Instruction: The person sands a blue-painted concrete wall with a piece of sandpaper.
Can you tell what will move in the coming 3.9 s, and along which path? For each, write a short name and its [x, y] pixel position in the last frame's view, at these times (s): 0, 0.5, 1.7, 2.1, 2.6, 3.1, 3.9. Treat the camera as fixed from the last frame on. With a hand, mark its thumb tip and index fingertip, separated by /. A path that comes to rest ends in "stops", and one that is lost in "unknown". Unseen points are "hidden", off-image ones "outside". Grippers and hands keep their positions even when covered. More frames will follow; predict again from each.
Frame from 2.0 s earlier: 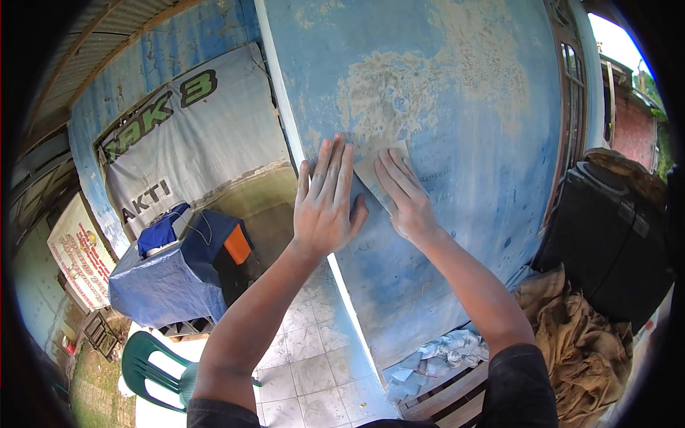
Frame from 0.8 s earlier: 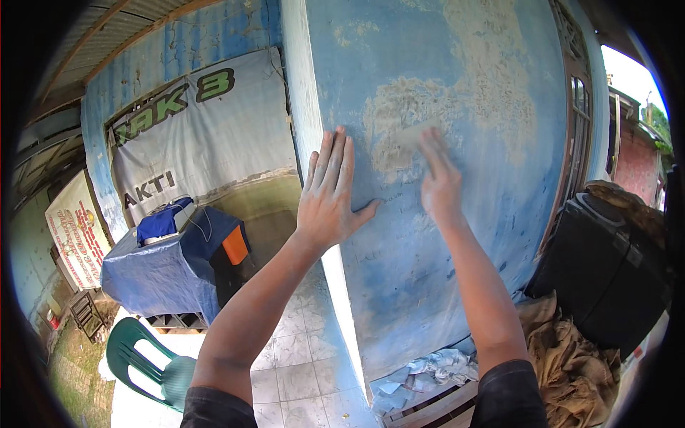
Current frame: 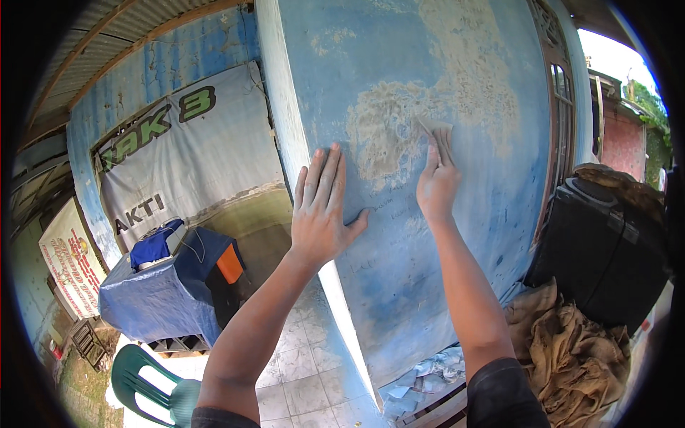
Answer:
square piece of sandpaper: [435, 136] [379, 159] [383, 183] [376, 188] [424, 142] [372, 177] [378, 170]
left hand: [359, 214]/[339, 155] [357, 210]/[344, 157] [354, 211]/[347, 155] [360, 213]/[342, 144] [360, 216]/[343, 144] [357, 211]/[337, 137] [359, 202]/[345, 133]
right hand: [419, 163]/[423, 133] [392, 170]/[395, 144] [399, 199]/[388, 164] [395, 205]/[378, 170] [414, 175]/[402, 140] [395, 189]/[376, 160] [392, 189]/[384, 157]

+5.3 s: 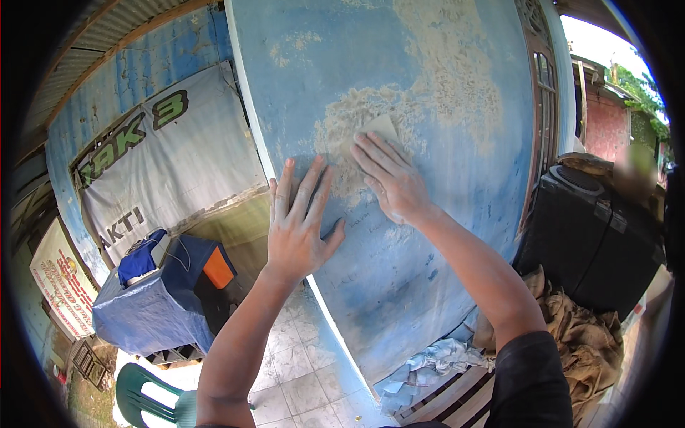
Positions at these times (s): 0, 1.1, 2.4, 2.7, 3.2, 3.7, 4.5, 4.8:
square piece of sandpaper: [371, 144] [423, 103] [406, 118] [406, 122] [436, 108] [426, 103] [439, 106] [436, 112]
left hand: [336, 222]/[332, 165] [333, 177]/[354, 137] [335, 180]/[354, 141] [334, 181]/[353, 141] [338, 179]/[357, 141] [341, 177]/[356, 143] [336, 176]/[351, 143] [332, 178]/[351, 145]
right hand: [360, 181]/[349, 146] [407, 122]/[409, 94] [399, 136]/[392, 110] [401, 132]/[397, 107] [414, 124]/[412, 101] [412, 114]/[416, 90] [415, 118]/[419, 93] [408, 127]/[410, 103]

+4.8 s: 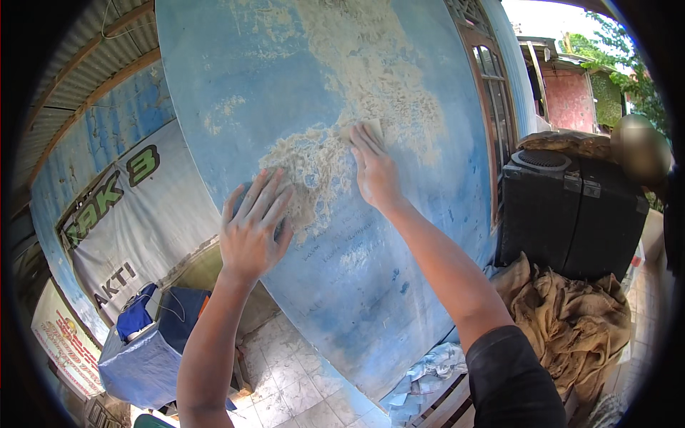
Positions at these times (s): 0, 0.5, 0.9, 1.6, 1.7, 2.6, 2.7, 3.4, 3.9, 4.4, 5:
square piece of sandpaper: [365, 138] [364, 140] [371, 142] [363, 142] [369, 138] [344, 147] [325, 166] [352, 143] [342, 153] [328, 154] [333, 166]
left hand: [278, 221]/[287, 189] [278, 223]/[286, 193] [281, 222]/[289, 190] [284, 222]/[290, 194] [284, 222]/[290, 195] [286, 221]/[291, 193] [287, 222]/[290, 192] [296, 222]/[298, 183] [296, 223]/[297, 186] [288, 225]/[292, 192] [285, 223]/[290, 195]
right hand: [342, 158]/[339, 136] [346, 151]/[348, 133] [350, 156]/[352, 135] [347, 156]/[346, 139] [356, 148]/[357, 131] [344, 156]/[341, 134] [327, 177]/[321, 155] [341, 162]/[338, 136] [335, 167]/[333, 145] [328, 167]/[325, 144] [335, 182]/[321, 162]

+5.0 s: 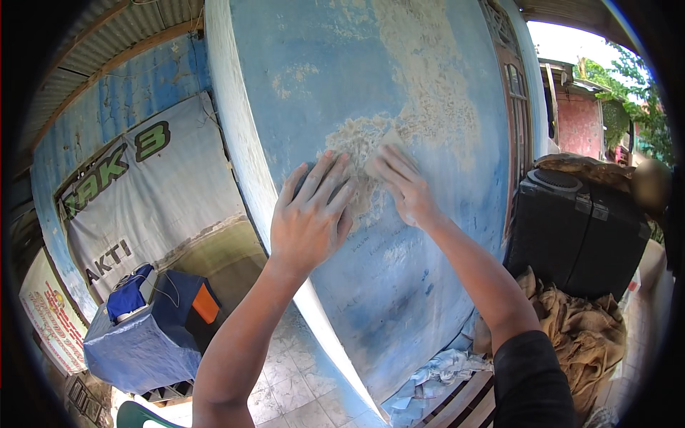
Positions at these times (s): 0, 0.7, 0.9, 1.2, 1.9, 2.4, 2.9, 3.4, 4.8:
square piece of sandpaper: [389, 158] [407, 112] [396, 124] [379, 132] [424, 127] [420, 162] [419, 169] [388, 183] [423, 254]
left hand: [340, 209]/[352, 180] [334, 204]/[340, 166] [334, 204]/[340, 168] [331, 206]/[337, 170] [338, 204]/[341, 172] [333, 203]/[336, 183] [338, 220]/[341, 199] [337, 220]/[340, 201] [405, 291]/[392, 261]
right hand: [387, 175]/[378, 152] [399, 123]/[399, 104] [397, 136]/[394, 115] [381, 141]/[378, 119] [407, 129]/[409, 113] [405, 172]/[405, 153] [405, 179]/[407, 157] [378, 202]/[380, 175] [450, 250]/[445, 243]

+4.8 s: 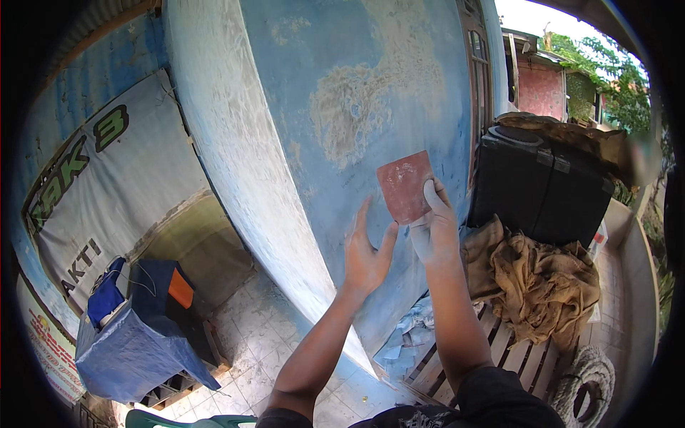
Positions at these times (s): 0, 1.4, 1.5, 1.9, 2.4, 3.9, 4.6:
square piece of sandpaper: [406, 187] [336, 106] [355, 158] [349, 160] [316, 141] [334, 163] [351, 172]
left hand: [393, 223]/[375, 198] [330, 134]/[354, 116] [337, 160]/[361, 147] [337, 166]/[357, 147] [311, 166]/[329, 136] [301, 163]/[336, 138] [344, 179]/[360, 163]
right hand: [431, 182]/[424, 176] [356, 232]/[373, 200] [358, 230]/[374, 199] [364, 233]/[378, 199] [362, 262]/[367, 206] [381, 251]/[372, 202] [393, 210]/[393, 161]

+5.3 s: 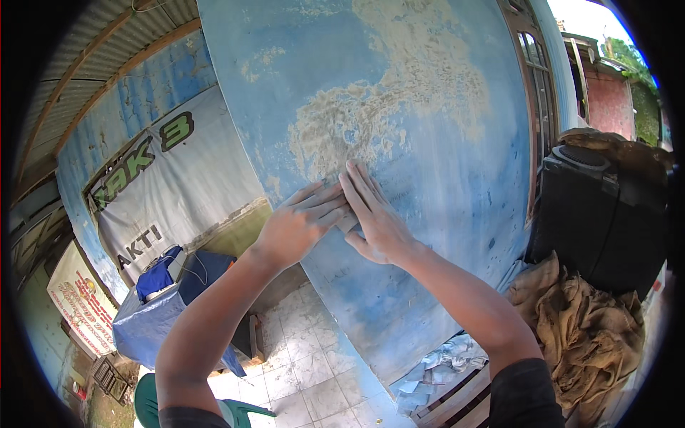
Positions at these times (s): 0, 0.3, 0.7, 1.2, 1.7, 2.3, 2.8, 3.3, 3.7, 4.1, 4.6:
square piece of sandpaper: [345, 201] [338, 180] [370, 177] [394, 153] [425, 140] [373, 183] [381, 171] [413, 152] [414, 148] [403, 154] [374, 174]
left hand: [328, 221]/[341, 207] [319, 226]/[337, 203] [328, 220]/[346, 182] [331, 213]/[352, 182] [327, 216]/[346, 192] [327, 220]/[339, 194] stops
right hand: [348, 225]/[347, 170] [333, 206]/[330, 167] [366, 195]/[363, 168] [393, 163]/[393, 140] [404, 158]/[407, 133] [378, 188]/[376, 170] [380, 184]/[386, 167] [389, 168]/[392, 146] [396, 162]/[395, 142] [391, 174]/[389, 152] [384, 181]/[376, 158]

